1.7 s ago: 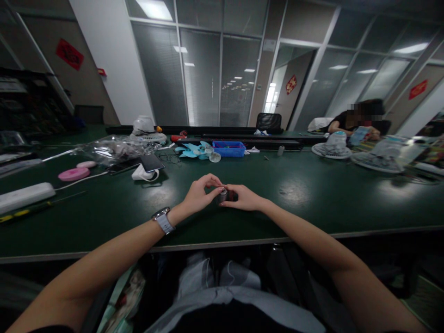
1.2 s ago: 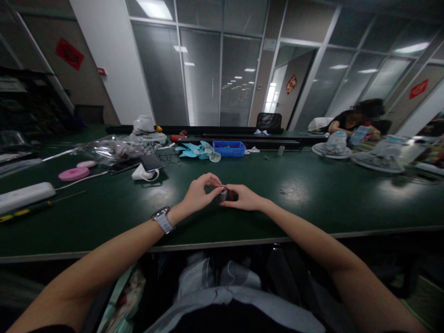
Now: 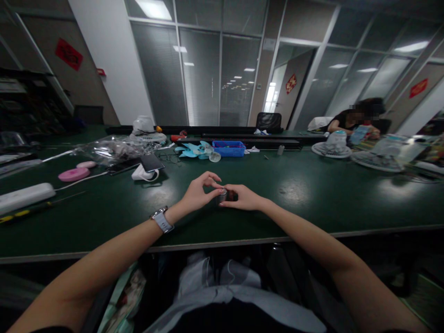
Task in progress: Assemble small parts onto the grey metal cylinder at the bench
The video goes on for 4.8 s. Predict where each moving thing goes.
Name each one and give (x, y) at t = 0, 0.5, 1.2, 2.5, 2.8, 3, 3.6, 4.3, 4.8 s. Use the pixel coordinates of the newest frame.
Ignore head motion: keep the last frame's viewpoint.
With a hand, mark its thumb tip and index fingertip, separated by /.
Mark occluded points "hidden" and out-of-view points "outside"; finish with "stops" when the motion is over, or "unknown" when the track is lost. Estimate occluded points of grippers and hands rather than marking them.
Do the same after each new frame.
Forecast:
left hand: (223, 191)/(220, 181) (223, 191)/(223, 183) (216, 187)/(212, 181) (223, 186)/(219, 176) (224, 186)/(222, 178) (224, 187)/(223, 179) (227, 201)/(224, 181) stops
right hand: (222, 206)/(221, 196) (222, 206)/(221, 196) (222, 204)/(221, 192) (224, 202)/(223, 191) (224, 202)/(226, 194) (224, 202)/(226, 194) (228, 193)/(224, 182) (224, 187)/(229, 184) (223, 190)/(223, 185)

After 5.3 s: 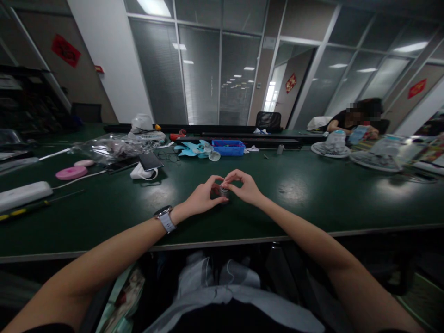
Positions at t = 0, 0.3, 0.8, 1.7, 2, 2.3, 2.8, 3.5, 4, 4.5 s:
left hand: (228, 201)/(225, 182) (227, 200)/(224, 181) (225, 200)/(222, 181) (226, 200)/(223, 192) stops
right hand: (223, 186)/(225, 181) (229, 179)/(233, 174) (239, 197)/(233, 185) (221, 189)/(222, 181) (222, 187)/(223, 179) (223, 187)/(220, 177) (223, 186)/(222, 173) (221, 187)/(220, 176) (220, 187)/(220, 179) (227, 180)/(229, 171)

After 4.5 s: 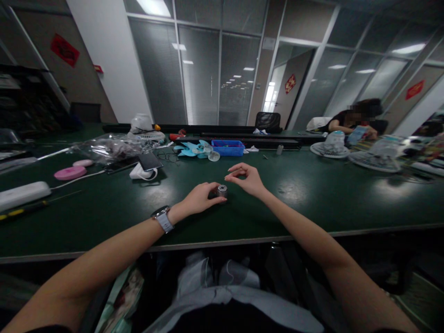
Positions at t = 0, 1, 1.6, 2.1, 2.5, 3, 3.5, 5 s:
right hand: (227, 180)/(228, 171) (224, 186)/(226, 170) (220, 188)/(220, 176) (219, 190)/(220, 176) (221, 187)/(220, 175) (221, 187)/(222, 174) (221, 189)/(222, 176) (231, 187)/(232, 180)

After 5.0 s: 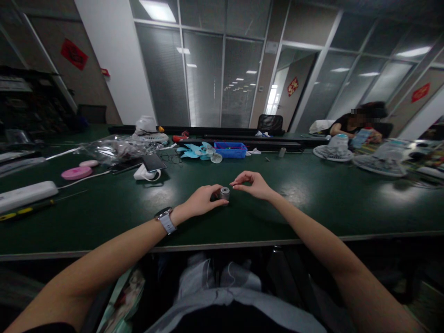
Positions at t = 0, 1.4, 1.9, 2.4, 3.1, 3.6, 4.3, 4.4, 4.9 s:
right hand: (234, 189)/(234, 182) (226, 192)/(225, 183) (224, 190)/(225, 183) (224, 188)/(225, 181) (224, 189)/(223, 184) stops

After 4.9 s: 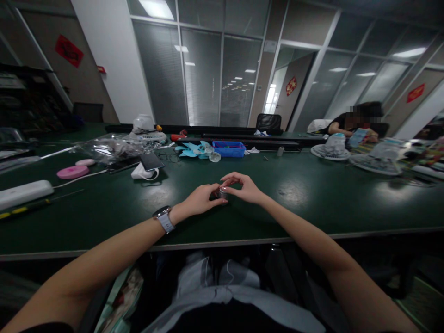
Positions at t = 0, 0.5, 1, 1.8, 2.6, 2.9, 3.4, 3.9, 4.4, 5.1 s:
right hand: (224, 190)/(222, 180) (224, 190)/(224, 181) (234, 195)/(231, 188) (229, 185)/(227, 182) (220, 187)/(219, 187) (220, 187)/(223, 187) (222, 186)/(221, 186) (222, 186)/(219, 186) (236, 194)/(233, 193) (229, 183)/(226, 181)

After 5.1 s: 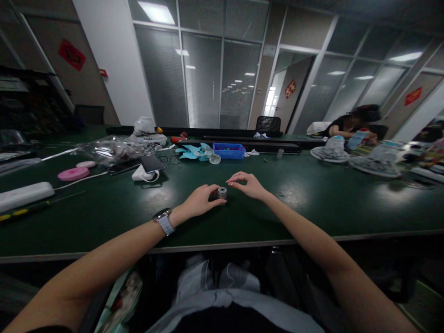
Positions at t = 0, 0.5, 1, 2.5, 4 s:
right hand: (229, 185)/(226, 183) (222, 187)/(219, 186) (220, 189)/(222, 189) (238, 203)/(231, 194) (221, 189)/(225, 190)

